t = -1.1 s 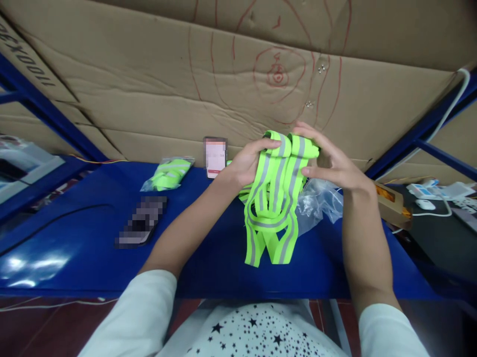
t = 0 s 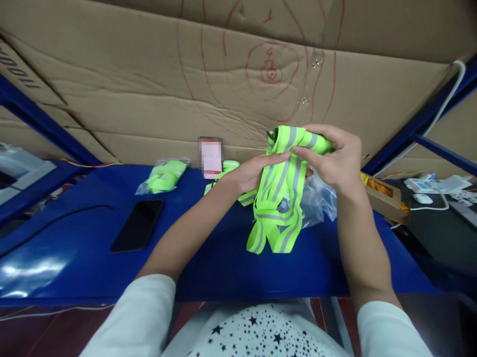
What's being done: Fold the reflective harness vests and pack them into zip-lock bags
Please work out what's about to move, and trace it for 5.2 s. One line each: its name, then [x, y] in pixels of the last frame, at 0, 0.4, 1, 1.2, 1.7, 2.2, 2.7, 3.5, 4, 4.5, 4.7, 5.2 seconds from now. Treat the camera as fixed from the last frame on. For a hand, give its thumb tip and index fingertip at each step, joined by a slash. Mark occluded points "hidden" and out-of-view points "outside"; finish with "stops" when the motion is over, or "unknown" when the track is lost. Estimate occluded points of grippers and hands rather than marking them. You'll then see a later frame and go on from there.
neon yellow reflective harness vest: [283, 183] [267, 177] [232, 121] [236, 126] [272, 185] [279, 179] [258, 237] [252, 240] [256, 237] [256, 236] [256, 237] [260, 222]
right hand: [293, 149]/[296, 134] [278, 158]/[266, 136] [260, 170]/[255, 155] [258, 188]/[247, 163] [281, 171]/[274, 147] [281, 161]/[280, 145] [271, 217]/[258, 204] [258, 235]/[253, 203] [258, 232]/[253, 208] [257, 228]/[257, 210] [257, 228]/[257, 210] [264, 219]/[262, 205]

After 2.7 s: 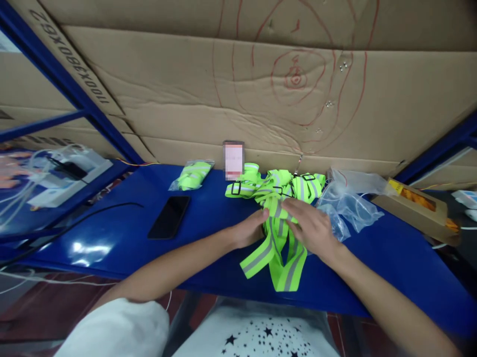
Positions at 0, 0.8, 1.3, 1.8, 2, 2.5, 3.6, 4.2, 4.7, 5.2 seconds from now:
neon yellow reflective harness vest: [277, 238] [270, 241] [274, 239] [275, 238] [274, 239] [278, 224] [272, 232] [271, 233] [271, 233] [274, 230]
left hand: [267, 210]/[288, 213] [277, 232]/[279, 212] [280, 231]/[274, 207] [284, 245]/[289, 232] [286, 243]/[291, 233] [288, 250]/[291, 230] [278, 229]/[282, 230] [282, 234]/[283, 232] [281, 234]/[282, 233] [261, 222]/[281, 224]
right hand: [290, 220]/[278, 205] [276, 237]/[272, 204] [277, 233]/[272, 210] [275, 229]/[276, 212] [275, 229]/[276, 211] [283, 220]/[281, 207] [279, 228]/[272, 213] [279, 229]/[270, 213] [279, 228]/[271, 212] [284, 229]/[273, 216]

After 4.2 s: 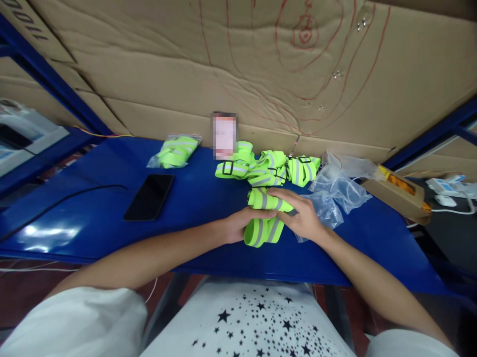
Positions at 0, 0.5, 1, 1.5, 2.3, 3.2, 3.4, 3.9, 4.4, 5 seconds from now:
neon yellow reflective harness vest: [265, 213] [265, 213] [270, 210] [269, 204] [278, 208] [259, 201] [257, 199] [253, 197] [252, 195] [249, 190]
clear zip-lock bag: [323, 211] [323, 211] [323, 211] [323, 211] [323, 211] [297, 200] [291, 194] [291, 195] [281, 184] [282, 172]
left hand: [278, 215]/[278, 214] [277, 215]/[276, 215] [258, 201]/[276, 205] [265, 219]/[272, 199] [280, 215]/[280, 195] [262, 207]/[264, 193] [260, 203]/[262, 192] [263, 205]/[258, 187] [254, 207]/[253, 181] [255, 191]/[258, 178]
right hand: [274, 210]/[266, 193] [274, 209]/[266, 192] [279, 210]/[271, 196] [273, 211]/[275, 185] [289, 218]/[279, 181] [276, 204]/[279, 204] [278, 198]/[281, 200] [271, 203]/[274, 205] [271, 210]/[267, 208] [266, 210]/[261, 210]

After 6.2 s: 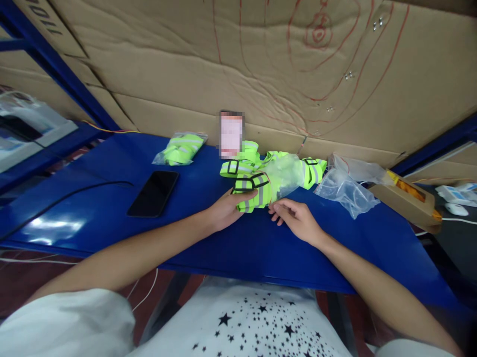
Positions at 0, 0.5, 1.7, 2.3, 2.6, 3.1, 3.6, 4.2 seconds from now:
neon yellow reflective harness vest: [254, 190] [259, 190] [256, 190] [260, 191] [261, 199] [263, 204] [261, 201] [267, 211]
clear zip-lock bag: [284, 175] [291, 169] [282, 173] [286, 175] [287, 176] [289, 177] [294, 188] [295, 191]
left hand: [260, 192]/[264, 176] [263, 192]/[265, 179] [261, 192]/[259, 174] [265, 203]/[263, 182] [267, 213]/[264, 187] [262, 214]/[268, 189] [254, 211]/[265, 189] [255, 215]/[276, 209]
right hand: [275, 207]/[269, 211] [277, 206]/[267, 208] [276, 206]/[279, 208] [273, 211]/[274, 214] [283, 208]/[283, 206] [282, 208]/[284, 208] [276, 217]/[277, 219] [284, 212]/[283, 210]

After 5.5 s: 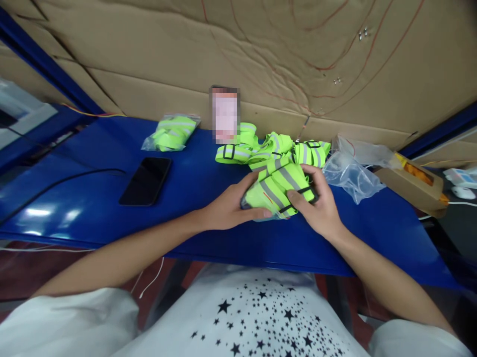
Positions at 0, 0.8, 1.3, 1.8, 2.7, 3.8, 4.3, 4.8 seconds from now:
neon yellow reflective harness vest: [278, 188] [279, 211] [279, 224] [280, 218] [276, 228] [262, 208] [265, 211] [260, 206]
clear zip-lock bag: [267, 198] [267, 217] [264, 224] [265, 222] [266, 225] [254, 199] [254, 199] [253, 205]
left hand: [271, 220]/[272, 175] [274, 225]/[277, 209] [265, 233]/[291, 214] [267, 227]/[274, 225] [273, 240]/[282, 217] [266, 214]/[273, 196] [263, 216]/[275, 194] [270, 226]/[271, 190]
right hand: [288, 192]/[293, 172] [280, 201]/[281, 192] [282, 233]/[277, 223] [278, 223]/[273, 208] [280, 240]/[273, 228] [270, 223]/[263, 209] [273, 227]/[264, 205] [272, 211]/[263, 196]

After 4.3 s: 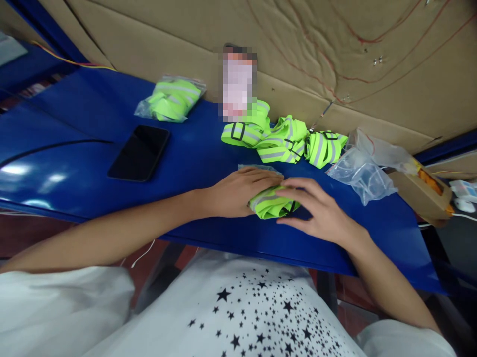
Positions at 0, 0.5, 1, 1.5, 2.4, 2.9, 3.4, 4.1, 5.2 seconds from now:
neon yellow reflective harness vest: [273, 202] [269, 197] [269, 198] [273, 224] [274, 218] [273, 226] [268, 233] [283, 188] [289, 215]
clear zip-lock bag: [262, 188] [262, 195] [267, 207] [273, 233] [275, 218] [274, 223] [269, 228] [284, 186] [286, 209]
left hand: [270, 207]/[286, 185] [278, 219]/[282, 181] [284, 216]/[275, 198] [294, 209]/[277, 220] [285, 192]/[291, 191] [284, 184]/[293, 183] [279, 179]/[285, 190] [273, 164]/[280, 157] [280, 177]/[276, 182]
right hand: [280, 221]/[274, 197] [282, 204]/[275, 186] [290, 212]/[284, 192] [294, 220]/[280, 186] [288, 198]/[287, 173] [293, 202]/[288, 175] [293, 211]/[279, 175] [300, 178]/[292, 170] [295, 192]/[283, 180]

